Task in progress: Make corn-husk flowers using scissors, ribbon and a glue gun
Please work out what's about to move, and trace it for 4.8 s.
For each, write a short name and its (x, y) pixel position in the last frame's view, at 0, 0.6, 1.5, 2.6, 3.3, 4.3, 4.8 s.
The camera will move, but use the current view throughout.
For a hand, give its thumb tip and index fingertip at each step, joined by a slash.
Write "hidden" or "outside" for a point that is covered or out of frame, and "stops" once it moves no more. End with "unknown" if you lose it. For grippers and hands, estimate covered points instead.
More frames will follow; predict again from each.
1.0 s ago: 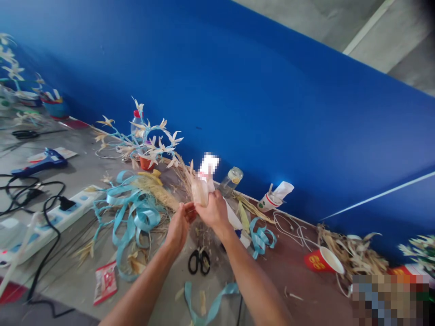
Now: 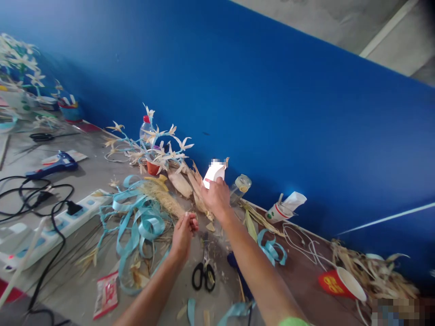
broad pointed cream corn husk: (198, 186) (194, 174) (224, 231) (232, 244) (235, 234) (209, 201) (209, 202)
black-handled scissors: (204, 270) (204, 270) (204, 270) (204, 270) (204, 270) (199, 260) (200, 260)
left hand: (189, 213)/(194, 217) (191, 213)/(196, 218) (218, 237)/(217, 231) (214, 239)/(210, 233) (217, 242)/(217, 232) (196, 215)/(194, 210) (196, 214)/(194, 210)
right hand: (200, 186)/(207, 185) (192, 188)/(200, 184) (232, 234)/(235, 213) (264, 241)/(250, 230) (243, 241)/(241, 232) (203, 274)/(209, 262) (208, 269)/(207, 262)

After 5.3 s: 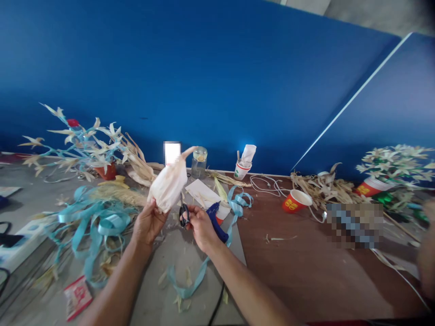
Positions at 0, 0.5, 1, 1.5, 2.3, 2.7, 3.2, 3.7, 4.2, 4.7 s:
broad pointed cream corn husk: (169, 184) (175, 188) (168, 187) (191, 192) (164, 193) (168, 199) (168, 205) (161, 201) (154, 201) (157, 202)
black-handled scissors: (184, 211) (188, 210) (197, 204) (207, 198) (197, 202) (201, 200) (203, 201) (189, 214) (181, 217) (186, 215)
left hand: (156, 200)/(155, 188) (161, 200)/(162, 188) (157, 199)/(156, 190) (172, 207)/(176, 205) (172, 205)/(169, 198) (169, 207)/(172, 196) (176, 205)/(175, 198) (164, 199)/(164, 190) (160, 199)/(159, 190) (165, 201)/(165, 195)
right hand: (183, 214)/(184, 210) (188, 210)/(183, 205) (193, 205)/(192, 201) (198, 203)/(202, 194) (192, 204)/(193, 196) (194, 205)/(198, 194) (196, 203)/(198, 193) (181, 218)/(180, 208) (176, 222)/(173, 215) (178, 218)/(177, 214)

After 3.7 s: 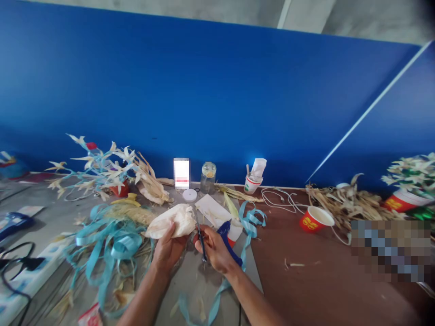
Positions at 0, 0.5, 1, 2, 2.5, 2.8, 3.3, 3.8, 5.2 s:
broad pointed cream corn husk: (173, 222) (166, 222) (169, 224) (164, 222) (164, 222) (164, 221) (168, 223) (185, 237) (188, 246)
black-handled scissors: (201, 238) (194, 242) (198, 240) (194, 243) (193, 242) (193, 242) (206, 229) (212, 223) (218, 220)
left hand: (176, 220)/(176, 209) (172, 220)/(171, 210) (177, 222)/(177, 216) (171, 220)/(171, 211) (170, 219)/(169, 212) (171, 218)/(170, 212) (174, 222)/(173, 214) (187, 237)/(190, 229) (183, 232)/(190, 222)
right hand: (194, 243)/(192, 231) (190, 250)/(186, 239) (192, 245)/(189, 237) (186, 252)/(186, 241) (184, 253)/(186, 244) (184, 252)/(186, 242) (205, 228)/(197, 229) (207, 229)/(207, 218) (212, 225)/(215, 215)

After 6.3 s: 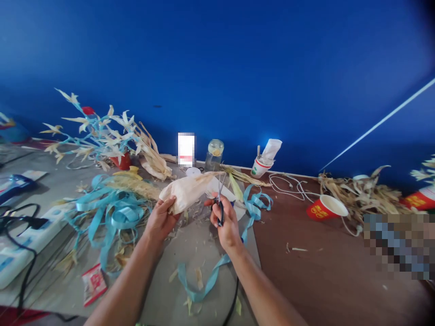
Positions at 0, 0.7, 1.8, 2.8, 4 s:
broad pointed cream corn husk: (186, 191) (199, 195) (184, 183) (188, 185) (189, 187)
black-handled scissors: (220, 204) (220, 200) (201, 216) (194, 219) (195, 216)
left hand: (177, 197)/(174, 187) (189, 204)/(189, 195) (174, 195)/(169, 187) (179, 200)/(179, 190) (180, 202)/(182, 192)
right hand: (216, 204)/(213, 194) (213, 203)/(217, 198) (194, 220)/(195, 211) (184, 228)/(188, 218) (185, 227)/(189, 216)

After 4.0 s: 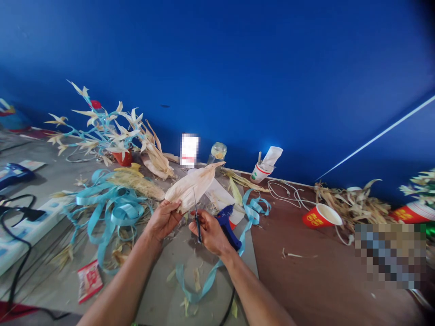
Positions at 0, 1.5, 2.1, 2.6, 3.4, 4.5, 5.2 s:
broad pointed cream corn husk: (191, 187) (188, 190) (186, 190) (184, 191) (179, 186) (184, 195) (186, 198)
left hand: (182, 201)/(184, 191) (180, 202)/(181, 196) (178, 201)/(180, 190) (177, 201)/(179, 194) (169, 193)/(173, 189) (178, 198)/(180, 196) (181, 199)/(183, 200)
right hand: (187, 226)/(190, 216) (189, 227)/(191, 218) (190, 227)/(192, 220) (191, 226)/(193, 220) (192, 228)/(194, 223) (194, 222)/(192, 221) (193, 222)/(193, 219)

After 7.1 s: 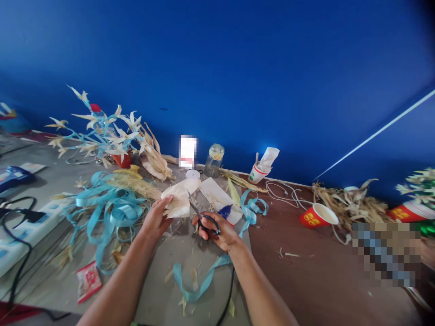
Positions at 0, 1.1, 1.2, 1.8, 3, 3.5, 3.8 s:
broad pointed cream corn husk: (179, 198) (189, 208) (189, 208) (179, 196) (182, 195) (193, 199) (194, 200)
black-handled scissors: (202, 217) (204, 213) (204, 213) (202, 212) (192, 235) stops
left hand: (174, 197)/(175, 197) (186, 205)/(185, 208) (186, 205)/(185, 208) (176, 197)/(174, 196) (184, 199)/(185, 202) (194, 211)/(193, 215) (199, 214)/(197, 217)
right hand: (202, 219)/(195, 225) (200, 215)/(203, 223) (200, 215)/(203, 223) (195, 216)/(195, 213) (193, 217)/(193, 213) (201, 213)/(200, 215) (200, 215)/(200, 219)

